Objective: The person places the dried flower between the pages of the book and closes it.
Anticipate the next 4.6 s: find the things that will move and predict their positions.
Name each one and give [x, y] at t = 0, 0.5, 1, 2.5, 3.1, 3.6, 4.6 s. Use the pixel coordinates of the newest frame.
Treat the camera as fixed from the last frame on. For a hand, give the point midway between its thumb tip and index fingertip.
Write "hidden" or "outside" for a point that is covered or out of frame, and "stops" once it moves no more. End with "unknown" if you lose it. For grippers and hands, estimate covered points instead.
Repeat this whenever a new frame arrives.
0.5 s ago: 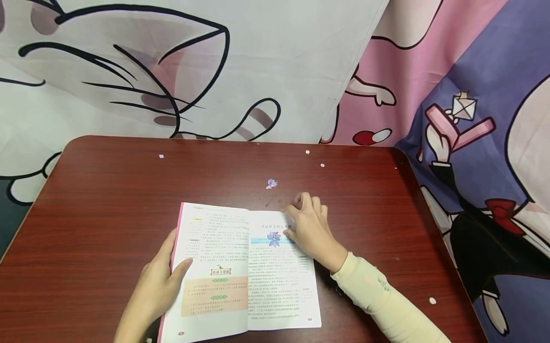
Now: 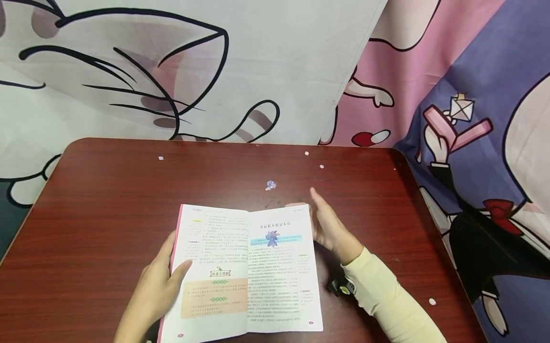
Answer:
right hand: [297, 199] [292, 197] [262, 202] [251, 203] [275, 166] [273, 167] [271, 186]

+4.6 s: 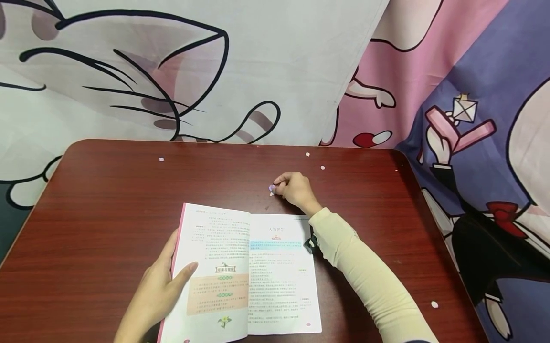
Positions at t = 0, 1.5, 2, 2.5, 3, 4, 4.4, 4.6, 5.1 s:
small purple dried flower: [272, 190] [272, 190] [270, 195] [264, 207] [266, 223] [267, 246] stops
right hand: [272, 187] [274, 191] [271, 195] [267, 209] [265, 226] [269, 247] [270, 246] [270, 247] [271, 239]

